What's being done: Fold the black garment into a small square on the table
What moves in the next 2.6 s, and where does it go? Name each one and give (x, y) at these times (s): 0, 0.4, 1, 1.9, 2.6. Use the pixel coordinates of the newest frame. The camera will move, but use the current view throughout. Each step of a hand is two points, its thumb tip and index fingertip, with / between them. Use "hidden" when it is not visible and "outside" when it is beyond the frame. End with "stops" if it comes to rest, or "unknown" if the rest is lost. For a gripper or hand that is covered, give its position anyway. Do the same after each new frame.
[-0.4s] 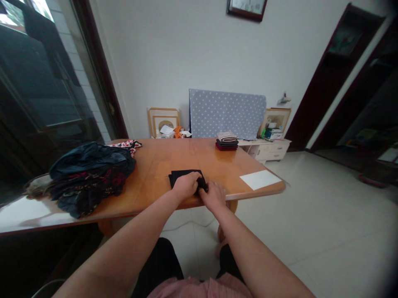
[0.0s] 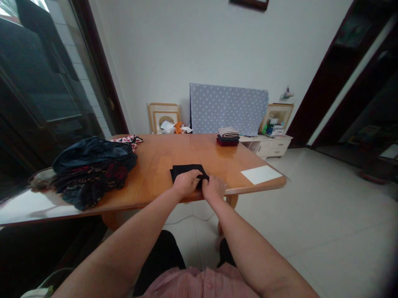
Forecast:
left hand: (199, 179)/(202, 177) (199, 182)/(202, 179) (198, 186)/(203, 181) (177, 168)/(180, 170) (177, 176)/(174, 181)

